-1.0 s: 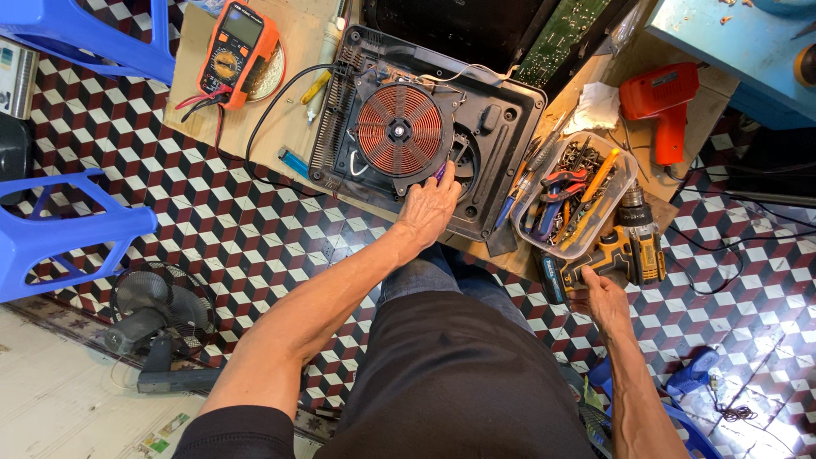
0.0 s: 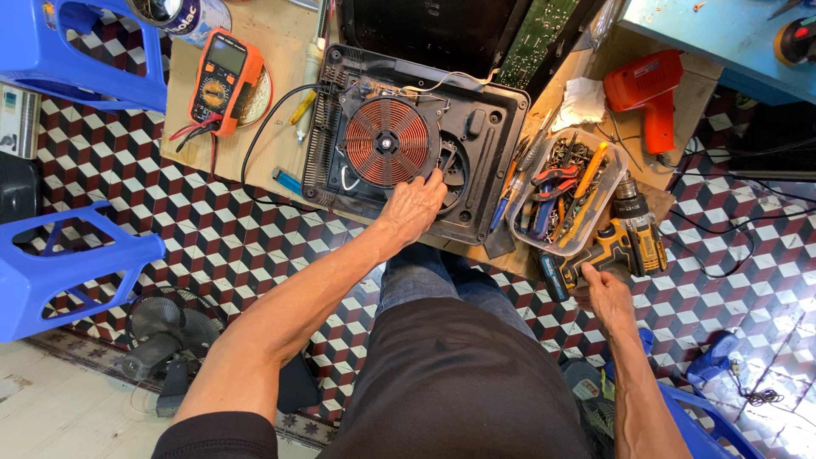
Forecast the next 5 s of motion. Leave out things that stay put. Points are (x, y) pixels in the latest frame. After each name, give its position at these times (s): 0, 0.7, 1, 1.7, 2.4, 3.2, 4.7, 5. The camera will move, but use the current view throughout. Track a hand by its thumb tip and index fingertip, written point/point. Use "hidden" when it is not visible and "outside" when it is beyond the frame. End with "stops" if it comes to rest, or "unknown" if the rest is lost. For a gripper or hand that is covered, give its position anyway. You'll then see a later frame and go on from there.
purple-sleeved wire bundle: hidden (434, 173) (433, 173) (434, 174) (431, 176) (431, 175) (440, 166) (459, 154)
left hand: (427, 214)/(435, 195) (430, 184)/(429, 205) (431, 182)/(430, 204) (432, 183)/(430, 206) (425, 193)/(420, 211) (421, 205)/(418, 211) (436, 205)/(438, 187) (405, 176)/(402, 192)
right hand: (585, 262)/(580, 278) (444, 181)/(444, 165) (443, 185)/(441, 169) (449, 186)/(449, 177) (445, 189)/(441, 193) (445, 185)/(440, 190) (715, 130)/(707, 123) (675, 154)/(663, 160)

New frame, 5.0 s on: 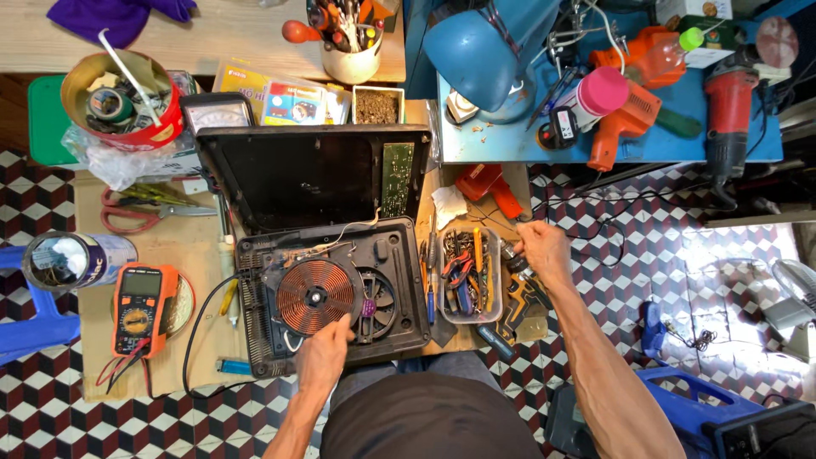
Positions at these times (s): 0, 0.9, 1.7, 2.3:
left hand: (347, 320)/(348, 332) (366, 371)/(356, 373) (461, 321)/(451, 315) (440, 329)/(439, 329)
right hand: (522, 226)/(517, 231) (485, 210)/(482, 209) (546, 243)/(531, 242) (562, 102)/(584, 94)

